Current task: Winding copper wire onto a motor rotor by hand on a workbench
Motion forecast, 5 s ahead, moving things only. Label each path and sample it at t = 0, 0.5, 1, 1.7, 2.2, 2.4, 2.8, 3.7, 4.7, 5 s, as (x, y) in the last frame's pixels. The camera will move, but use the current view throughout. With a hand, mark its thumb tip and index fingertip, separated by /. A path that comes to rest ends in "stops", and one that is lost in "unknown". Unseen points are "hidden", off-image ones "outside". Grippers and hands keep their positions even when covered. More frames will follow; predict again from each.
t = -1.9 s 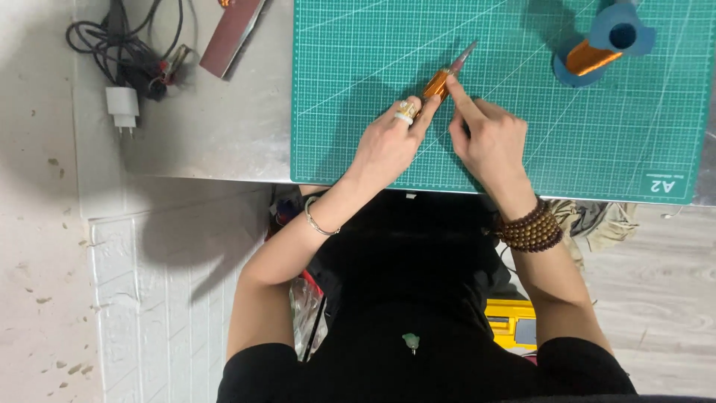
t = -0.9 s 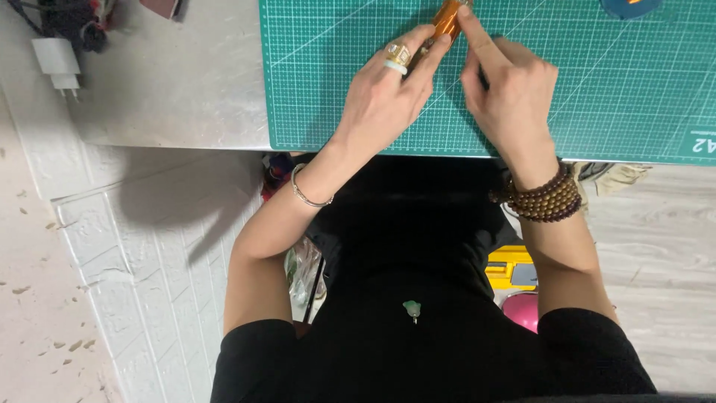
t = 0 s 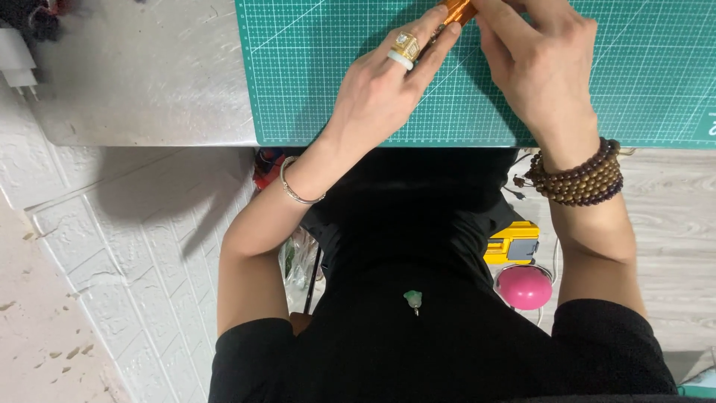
left hand: (407, 51)/(453, 24) (406, 51)/(451, 24) (403, 50)/(451, 23) (411, 52)/(454, 21) (400, 58)/(451, 23) (417, 56)/(450, 19) (418, 56)/(448, 23) (426, 49)/(448, 14) stops

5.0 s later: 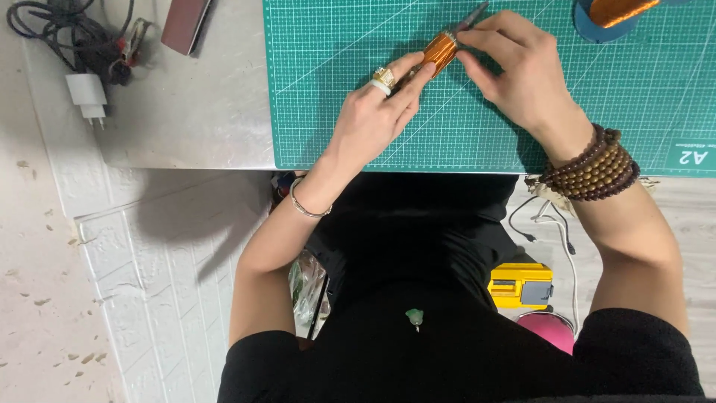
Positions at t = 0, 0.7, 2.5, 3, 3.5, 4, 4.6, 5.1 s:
left hand: (412, 90)/(432, 66) (413, 89)/(431, 63) (413, 83)/(415, 75) (417, 85)/(415, 77) (418, 84)/(413, 75) (416, 84)/(411, 75) (415, 71)/(409, 68) (436, 52)/(434, 39)
right hand: (456, 53)/(459, 33) (444, 68)/(446, 67) (463, 51)/(468, 54) (502, 31)/(504, 38) (443, 56)/(451, 61) (460, 46)/(460, 56) (452, 60)/(459, 54) (456, 66)/(460, 64)

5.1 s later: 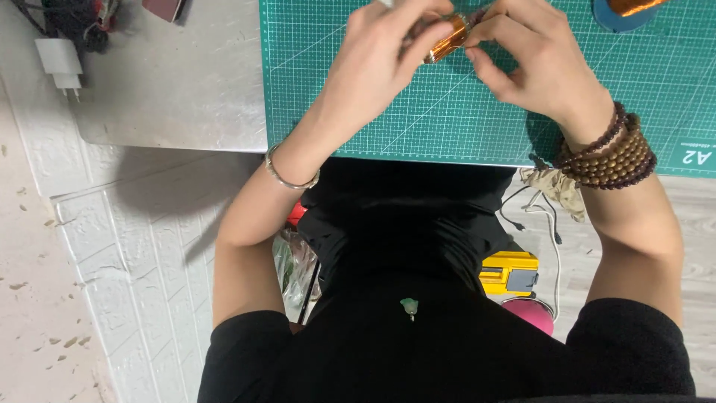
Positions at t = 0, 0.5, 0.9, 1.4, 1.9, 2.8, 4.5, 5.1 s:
left hand: (449, 28)/(448, 13) (428, 48)/(431, 40) (428, 44)/(425, 41) (421, 39)/(421, 36) (432, 46)/(433, 41) (442, 13)/(444, 13) unknown
right hand: (468, 45)/(472, 44) (451, 60)/(457, 58) (440, 57)/(446, 57) (453, 41)/(460, 20) (450, 60)/(442, 18) (454, 57)/(456, 5) (451, 48)/(462, 0) (452, 48)/(462, 1)

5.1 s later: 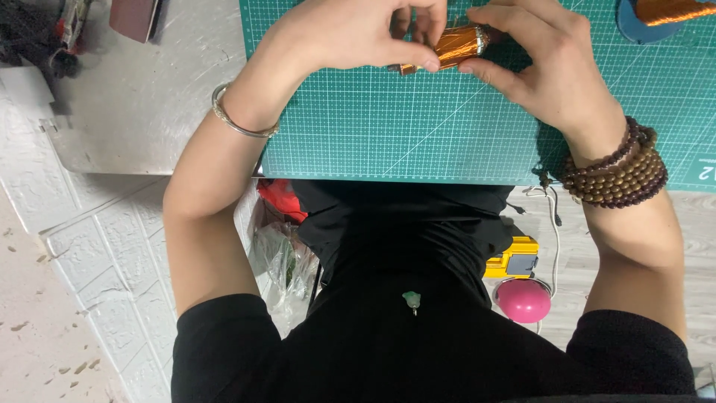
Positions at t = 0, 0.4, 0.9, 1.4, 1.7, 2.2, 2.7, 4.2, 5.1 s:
left hand: (437, 68)/(427, 48) (425, 54)/(424, 47) (437, 64)/(432, 56) (427, 55)/(421, 52) (417, 55)/(415, 51) (429, 55)/(422, 55) (428, 53)/(421, 51) (424, 62)/(421, 60) (445, 37)/(447, 37)
right hand: (461, 68)/(474, 16) (460, 68)/(474, 18) (466, 71)/(475, 15) (461, 70)/(471, 17) (462, 69)/(471, 15) (463, 67)/(475, 13) (462, 68)/(475, 16) (464, 44)/(460, 53) (455, 30)/(457, 31)

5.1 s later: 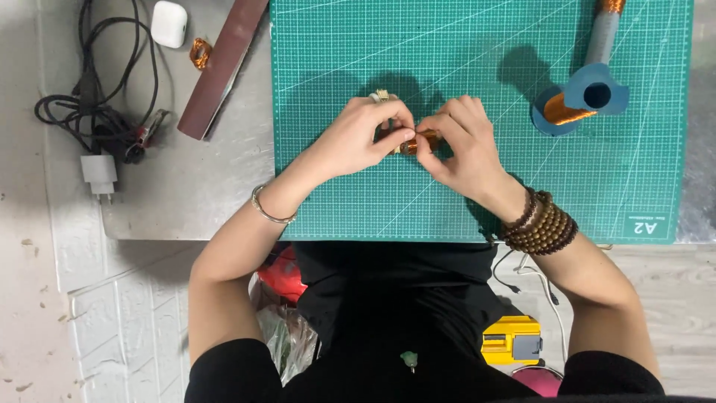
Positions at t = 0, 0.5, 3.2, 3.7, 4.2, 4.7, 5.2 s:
copper-wound motor rotor: (421, 141) (419, 145) (421, 145) (437, 156) (525, 370) outside outside
left hand: (411, 134)/(412, 135) (413, 136)/(411, 138) (393, 151)/(389, 153) (417, 152)/(415, 152) outside outside outside

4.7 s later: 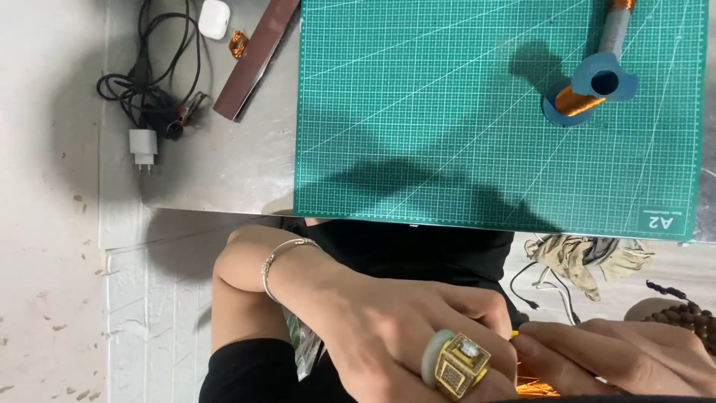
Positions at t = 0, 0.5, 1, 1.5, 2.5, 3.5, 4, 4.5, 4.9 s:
copper-wound motor rotor: (535, 384) (526, 369) (447, 139) (443, 130) (445, 133) (440, 140) (439, 132) (437, 130) (434, 128)
left hand: outside outside/(470, 396) (427, 144)/(425, 145) (415, 138)/(417, 114) (428, 131)/(434, 120) (425, 130)/(430, 130) (422, 138)/(429, 130) (422, 140)/(422, 138) (425, 142)/(421, 143)
right hand: (533, 389)/(514, 340) (542, 392)/(518, 332) (443, 156)/(447, 126) (459, 144)/(467, 114) (477, 300)/(469, 307) (450, 193)/(448, 173) (451, 139)/(454, 124) (441, 143)/(437, 126) (441, 141)/(436, 130)

